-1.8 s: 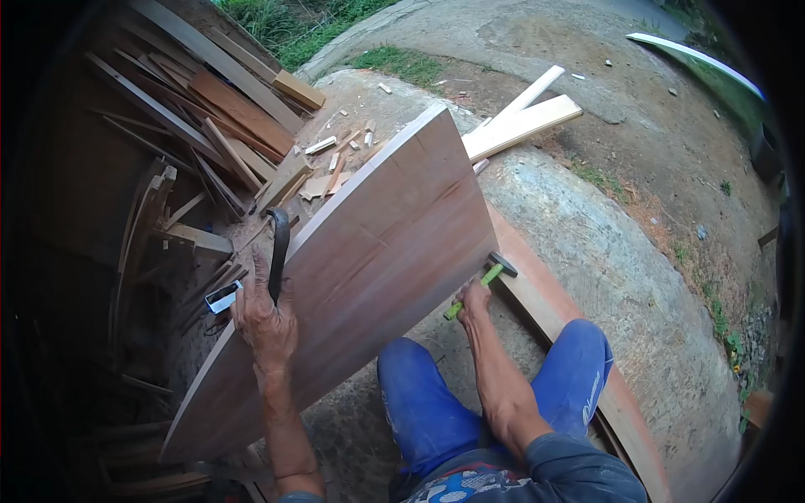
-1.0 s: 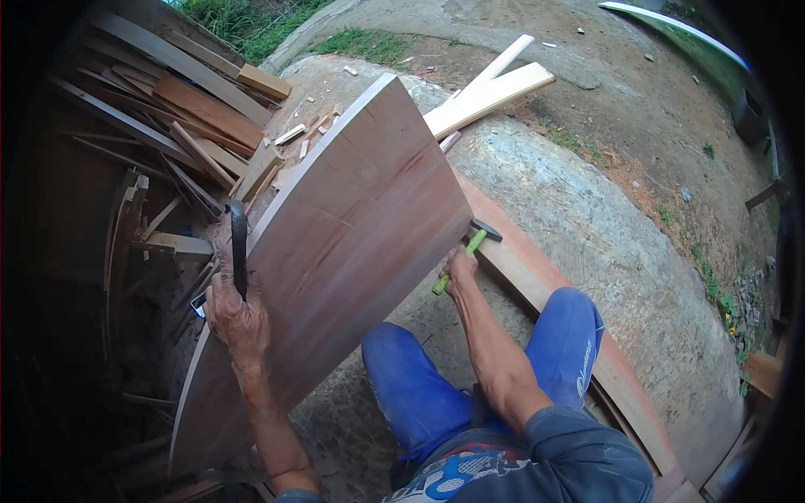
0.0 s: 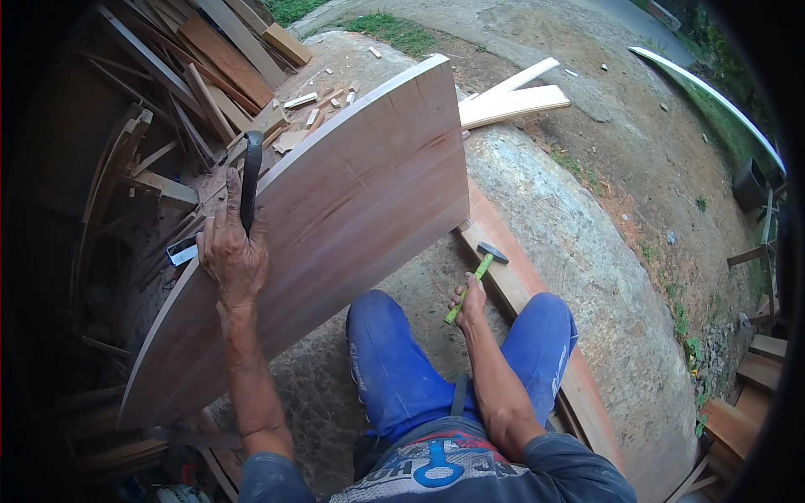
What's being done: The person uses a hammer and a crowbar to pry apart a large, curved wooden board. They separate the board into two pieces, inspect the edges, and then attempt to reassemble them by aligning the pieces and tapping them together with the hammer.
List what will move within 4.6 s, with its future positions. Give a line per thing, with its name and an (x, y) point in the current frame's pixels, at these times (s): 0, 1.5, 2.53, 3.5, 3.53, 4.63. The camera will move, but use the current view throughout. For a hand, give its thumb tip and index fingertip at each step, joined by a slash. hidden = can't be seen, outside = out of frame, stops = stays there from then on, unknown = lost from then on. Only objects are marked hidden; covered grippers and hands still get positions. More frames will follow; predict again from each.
green-handled hammer: (481, 269) (473, 251) (464, 233) (459, 230) (460, 233) (455, 226)
black crowbar: (248, 199) (240, 207) (239, 206) (241, 205) (239, 208) (272, 168)
large wide wooden board: (327, 226) (328, 216) (330, 217) (330, 212) (328, 215) (220, 315)
left hand: (263, 208)/(232, 175) (259, 199)/(239, 182) (258, 200)/(237, 184) (255, 195)/(240, 181) (255, 197)/(239, 182) (271, 200)/(257, 189)
right hand: (473, 275)/(466, 276) (466, 250)/(452, 258) (460, 238)/(447, 246) (448, 228)/(436, 235) (451, 231)/(439, 239) (466, 243)/(458, 256)

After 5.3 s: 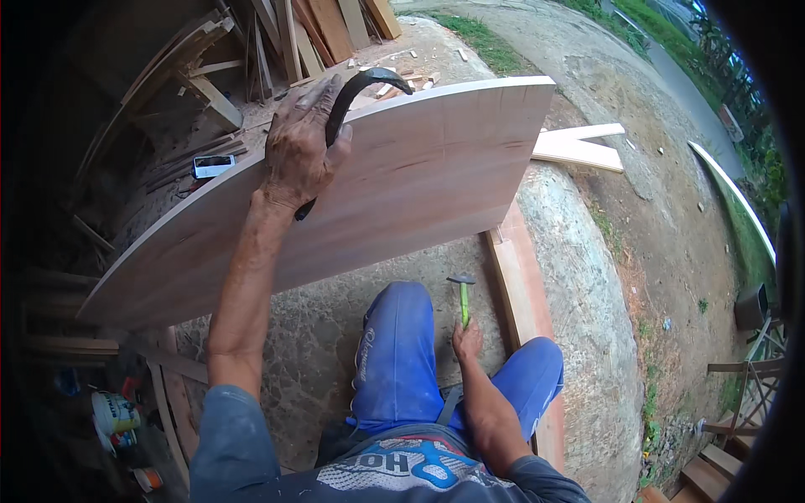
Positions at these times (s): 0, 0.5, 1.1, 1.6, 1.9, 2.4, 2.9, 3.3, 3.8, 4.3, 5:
green-handled hammer: (464, 302) (453, 315) (467, 350) (531, 462) (476, 451) (167, 322) (104, 288) (119, 285) (114, 299) (98, 307) (102, 298)
black crowbar: (332, 131) (383, 311) (392, 393) (211, 470) outside outside hidden hidden hidden (156, 489) hidden
large wide wooden board: (352, 195) (205, 305) stops
left hand: (346, 128)/(338, 78) (411, 302)/(402, 283) (391, 420)/(380, 405) (221, 486)/(227, 482) outside outside unknown
right hand: (456, 320)/(467, 322) (470, 317)/(476, 311) (475, 371)/(485, 374) (526, 476)/(540, 478) (473, 470)/(485, 471) (172, 336)/(185, 331) (107, 292)/(109, 291) (122, 291)/(127, 290) (113, 297)/(117, 294) (98, 309)/(102, 305) (101, 303)/(105, 299)

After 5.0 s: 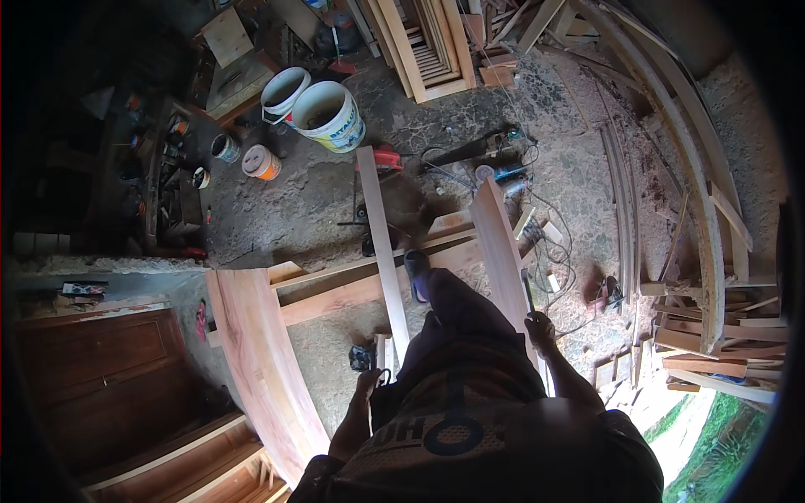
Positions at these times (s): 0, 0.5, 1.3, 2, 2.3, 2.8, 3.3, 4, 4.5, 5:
green-handled hammer: (530, 296) (505, 263) (480, 173) (450, 190) (413, 185) (424, 199) (431, 271) (445, 282) (472, 232) (449, 227)
black crowbar: hidden hidden (329, 151) (418, 74) (461, 95) (432, 182) (437, 252) (449, 268) hidden hidden
large wide wooden board: (503, 264) (503, 264) (503, 264) (503, 264) (503, 264) (503, 264) (534, 259) (525, 276) (477, 291) (485, 286)
left hand: (382, 367)/(383, 374) (364, 362)/(366, 372) (331, 145)/(325, 152) (415, 71)/(410, 71) (460, 92)/(455, 87) (435, 165)/(440, 168) (506, 233)/(516, 237) (504, 228)/(515, 232) (531, 226)/(520, 219) (543, 229)/(556, 226)
right hand: (527, 320)/(529, 315) (505, 286)/(508, 286) (474, 192)/(477, 194) (428, 175)/(427, 183) (406, 162)/(401, 164) (435, 181)/(429, 183) (441, 259)/(436, 260) (451, 264)/(448, 266) (491, 214)/(479, 218) (464, 192)/(452, 207)

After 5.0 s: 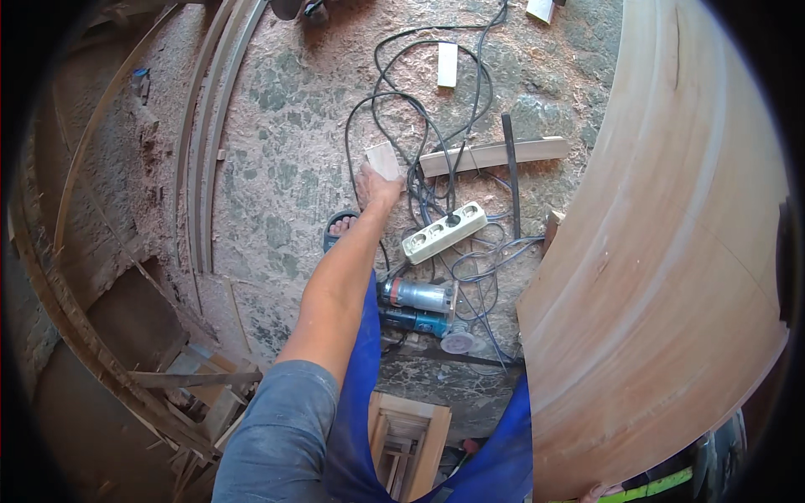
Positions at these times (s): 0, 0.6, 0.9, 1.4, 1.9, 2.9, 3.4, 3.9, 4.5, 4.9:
green-handled hammer: (648, 488) (611, 441) (609, 413) (583, 328) (579, 301) (570, 296) (560, 287) (576, 304) (566, 308) (586, 308)
large wide wooden board: (660, 251) (736, 217) (720, 134) (668, 139) stops
small wooden block: (382, 161) (664, 285) hidden (591, 270) (567, 253) (553, 260) (556, 248) (546, 255) (539, 253) (549, 254)
left hand: (401, 179)/(367, 169) (598, 318)/(556, 242) unknown
right hand: (581, 489)/(610, 475) (570, 469)/(587, 458) (580, 460)/(583, 444) (573, 340)/(570, 333) (569, 319)/(572, 309) (564, 315)/(567, 299) (550, 311)/(560, 293) (566, 329)/(566, 314) (555, 327)/(565, 310) (574, 330)/(568, 325)

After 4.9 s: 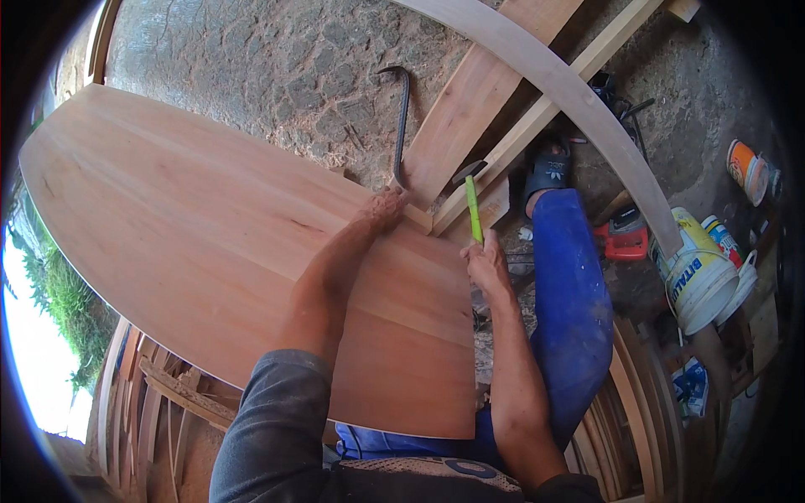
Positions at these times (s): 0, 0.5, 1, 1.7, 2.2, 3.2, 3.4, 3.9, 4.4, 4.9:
green-handled hammer: (473, 205) (475, 198) (468, 219) (452, 232) (445, 236) (648, 132) (521, 172) (477, 209) (461, 216) (485, 249)
small wooden block: (414, 215) (419, 219) (423, 220) (419, 221) (418, 220) (413, 220) (413, 218) (374, 207) (362, 184) (383, 173)
left hand: (402, 208)/(406, 204) (419, 227)/(415, 212) (431, 233)/(416, 202) (405, 220)/(409, 213) (405, 226)/(409, 223) (401, 222)/(409, 211) (418, 236)/(411, 209) (390, 223)/(378, 195) (393, 222)/(385, 190) (187, 332)/(132, 338)
right hand: (474, 241)/(474, 238) (478, 237)/(476, 238) (470, 252)/(472, 240) (454, 257)/(463, 233) (453, 272)/(458, 245) (610, 172)/(635, 154) (514, 216)/(512, 207) (477, 246)/(474, 245) (466, 249)/(467, 253) (470, 280)/(479, 283)

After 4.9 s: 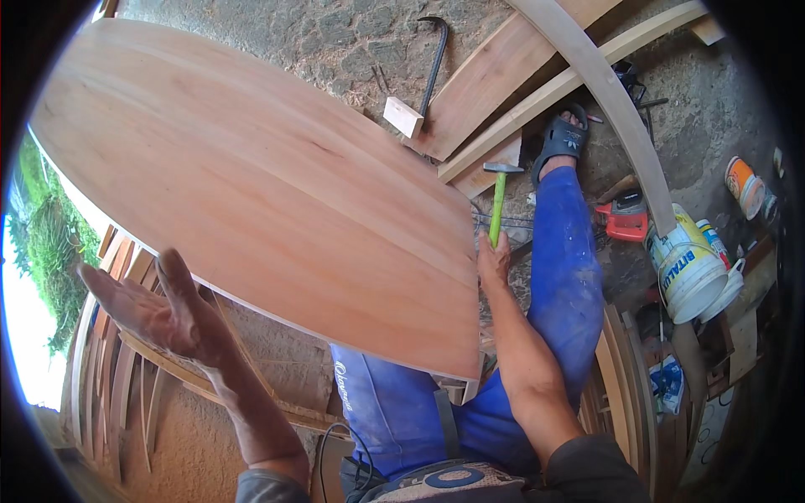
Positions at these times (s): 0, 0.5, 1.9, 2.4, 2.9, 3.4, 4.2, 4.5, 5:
green-handled hammer: (498, 204) (493, 239) (468, 177) (481, 188) (494, 200) (505, 210) (481, 219) (478, 215) (480, 200)
large wide wooden board: (264, 182) (251, 190) (293, 210) (320, 155) (322, 153) (272, 199) (238, 194) stops
left hand: (185, 233)/(110, 248) (296, 292)/(274, 274) (350, 304)/(331, 284) (393, 313)/(353, 275) (394, 310)/(357, 278) (359, 309)/(352, 293) (320, 318)/(314, 302) (323, 311)/(316, 292) (336, 313)/(324, 292)
right hand: (481, 233)/(489, 237) (479, 261)/(486, 263) (472, 205)/(481, 186) (474, 212)/(476, 205) (475, 203)/(474, 208) (489, 237)/(497, 237) (472, 253)/(477, 249) (470, 249)/(480, 243) (475, 228)/(484, 225)

